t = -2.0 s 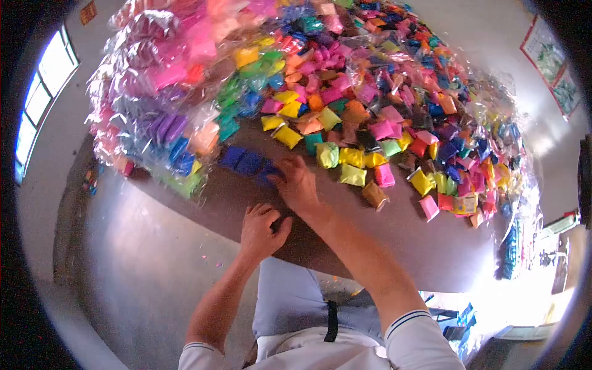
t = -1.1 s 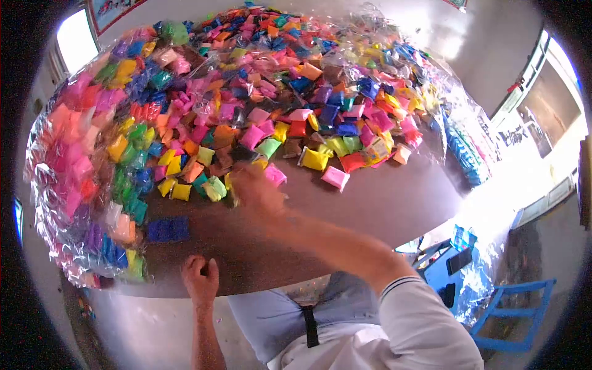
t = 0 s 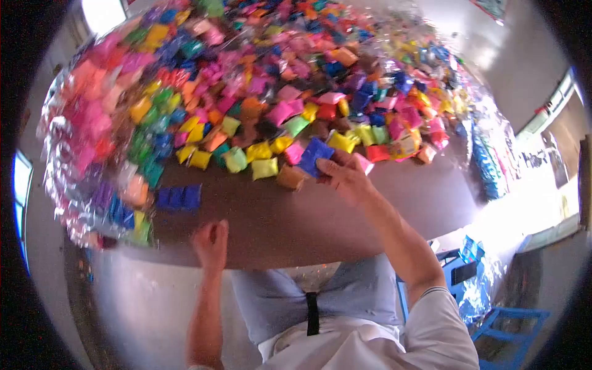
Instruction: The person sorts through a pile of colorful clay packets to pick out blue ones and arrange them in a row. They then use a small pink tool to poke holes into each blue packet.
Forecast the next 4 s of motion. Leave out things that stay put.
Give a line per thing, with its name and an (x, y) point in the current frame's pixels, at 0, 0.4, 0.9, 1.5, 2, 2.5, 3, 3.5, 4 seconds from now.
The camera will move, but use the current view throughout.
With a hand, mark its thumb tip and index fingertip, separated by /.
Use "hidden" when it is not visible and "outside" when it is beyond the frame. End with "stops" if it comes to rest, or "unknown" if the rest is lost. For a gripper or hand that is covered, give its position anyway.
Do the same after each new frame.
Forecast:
blue clay packet: (315, 157) (256, 208) (254, 212) (260, 216) (258, 214) (261, 215) (260, 213) (253, 214) (261, 214)
left hand: (223, 224)/(220, 232) (243, 219)/(240, 222) (253, 220)/(252, 219) (259, 222)/(255, 224) (257, 222)/(253, 227) (261, 222)/(254, 227) (255, 222)/(253, 228) (250, 220)/(259, 234) (260, 225)/(257, 233)
right hand: (322, 160)/(315, 155) (262, 210)/(260, 203) (260, 214)/(257, 209) (260, 215)/(260, 212) (262, 213)/(257, 211) (260, 215)/(256, 211) (261, 220)/(264, 220) (265, 213)/(256, 213) (262, 219)/(263, 216)

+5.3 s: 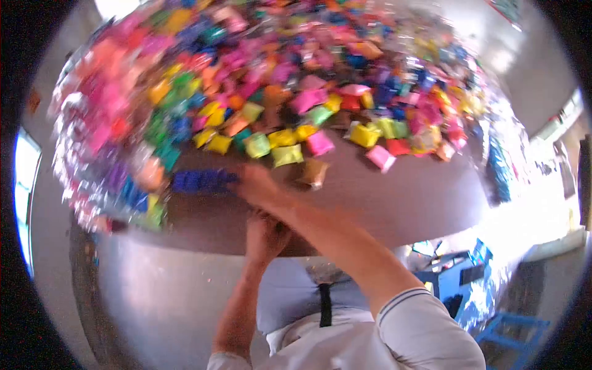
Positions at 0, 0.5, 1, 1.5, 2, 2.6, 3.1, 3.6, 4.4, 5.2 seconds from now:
blue clay packet: hidden (387, 95) (386, 91) (360, 152) (282, 203) (261, 182) (248, 184) stops
left hand: (293, 224)/(289, 213) (296, 219)/(287, 222) (292, 218)/(285, 222) (294, 218)/(287, 222) (283, 216)/(282, 216) (291, 220)/(285, 223) stops
right hand: (232, 185)/(230, 176) (386, 116)/(390, 115) (380, 93)/(393, 97) (361, 158)/(359, 148) (284, 209)/(281, 206) (266, 180)/(268, 168) (253, 181)/(248, 165) (251, 190)/(253, 177) (357, 148)/(355, 146) (431, 85)/(434, 85)

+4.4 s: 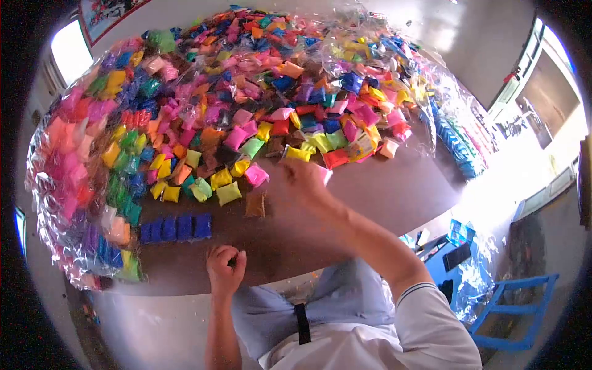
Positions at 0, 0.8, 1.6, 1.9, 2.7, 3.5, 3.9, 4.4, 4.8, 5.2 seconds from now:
blue clay packet: hidden hidden (330, 130) (309, 153) (293, 168) (278, 195) (246, 245) (241, 244) (244, 234) (235, 220)
clear plastic bag: hidden hidden (301, 98) (282, 143) (267, 138) stops
brown clay packet: (255, 204) (255, 204) (255, 204) (255, 204) (255, 204) (255, 204) (255, 204) (255, 204) (255, 204) (264, 182)
right hand: (284, 174)/(283, 172) (359, 86)/(363, 86) (332, 138)/(335, 130) (316, 162)/(313, 157) (286, 168)/(304, 155) (278, 197)/(279, 186) (246, 246)/(239, 233) (243, 246)/(244, 242) (243, 232)/(243, 227) (235, 219)/(232, 211)

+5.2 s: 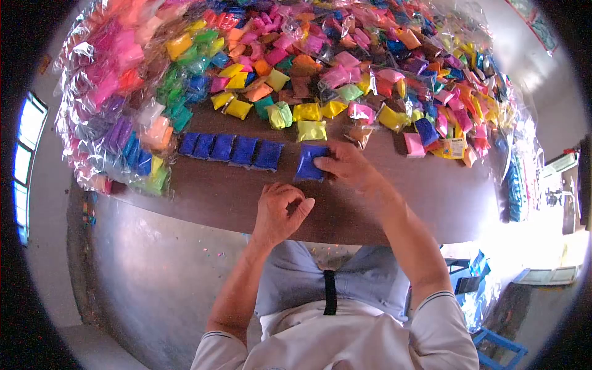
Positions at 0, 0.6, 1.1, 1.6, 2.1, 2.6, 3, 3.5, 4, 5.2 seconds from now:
blue clay packet: (312, 162) (304, 181) (298, 158) (293, 161) stops
blue clay packet: (426, 131) (426, 131) (426, 131) (426, 131) (426, 131) (426, 131) (424, 136) (415, 146) (434, 135) (299, 193)
clear plastic bag: (358, 92) (358, 92) (358, 92) (358, 92) (358, 92) (358, 92) (358, 92) (358, 92) (374, 93) (384, 149)
left hand: (312, 201)/(301, 203) (305, 195)/(299, 197) (310, 201)/(297, 204) (310, 201)/(300, 202) (309, 201)/(299, 202) (311, 201)/(303, 202) (310, 200)/(302, 201) (312, 201)/(303, 203) (311, 201)/(301, 203) (303, 200)/(299, 191)
right hand: (315, 162)/(311, 152) (304, 183)/(301, 175) (299, 154)/(306, 140) (297, 160)/(299, 152) (293, 153)/(293, 145) (435, 136)/(446, 127) (426, 142)/(433, 135) (414, 155)/(424, 141) (438, 137)/(434, 138) (307, 195)/(316, 186)

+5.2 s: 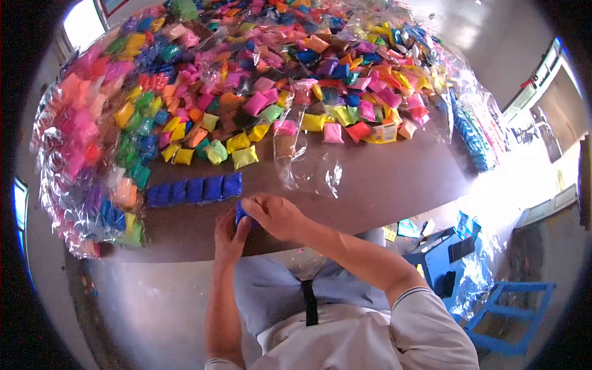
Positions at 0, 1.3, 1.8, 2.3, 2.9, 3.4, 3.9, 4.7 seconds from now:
blue clay packet: (243, 213) (238, 211) (242, 211) (245, 208) (244, 207) (241, 207) (249, 209) (255, 185)
clear plastic bag: (303, 153) (420, 84) hidden hidden hidden hidden hidden hidden
left hand: (246, 217)/(244, 211) (237, 214)/(238, 219) (241, 217)/(240, 217) (244, 218)/(242, 221) (240, 215)/(241, 224) (234, 215)/(246, 217) (230, 214)/(239, 222) (251, 218)/(245, 223)
right hand: (245, 212)/(255, 203) (429, 94)/(430, 76) (251, 212)/(251, 206) (244, 204)/(242, 201) (249, 200)/(243, 201) (246, 212)/(237, 208) (243, 215)/(245, 215) (257, 183)/(261, 165)

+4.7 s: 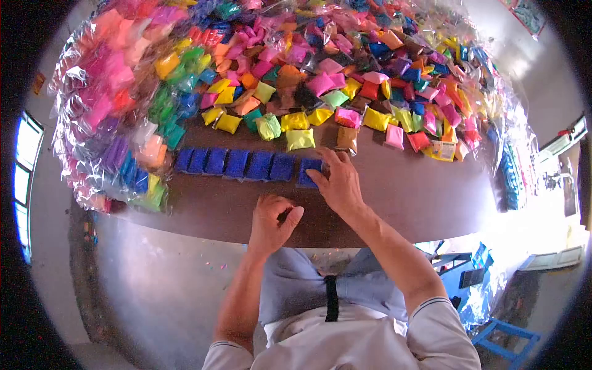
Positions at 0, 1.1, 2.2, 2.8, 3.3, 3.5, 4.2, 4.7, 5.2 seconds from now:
blue clay packet: hidden hidden hidden hidden hidden hidden hidden (426, 104) (443, 103)
right hand: (314, 171)/(322, 154) (331, 153)/(334, 163) (369, 205)/(387, 174) (397, 184)/(417, 163) (501, 266)/(498, 271) (495, 242)/(492, 251) (412, 168)/(414, 162) (425, 100)/(427, 104) (451, 108)/(448, 103)

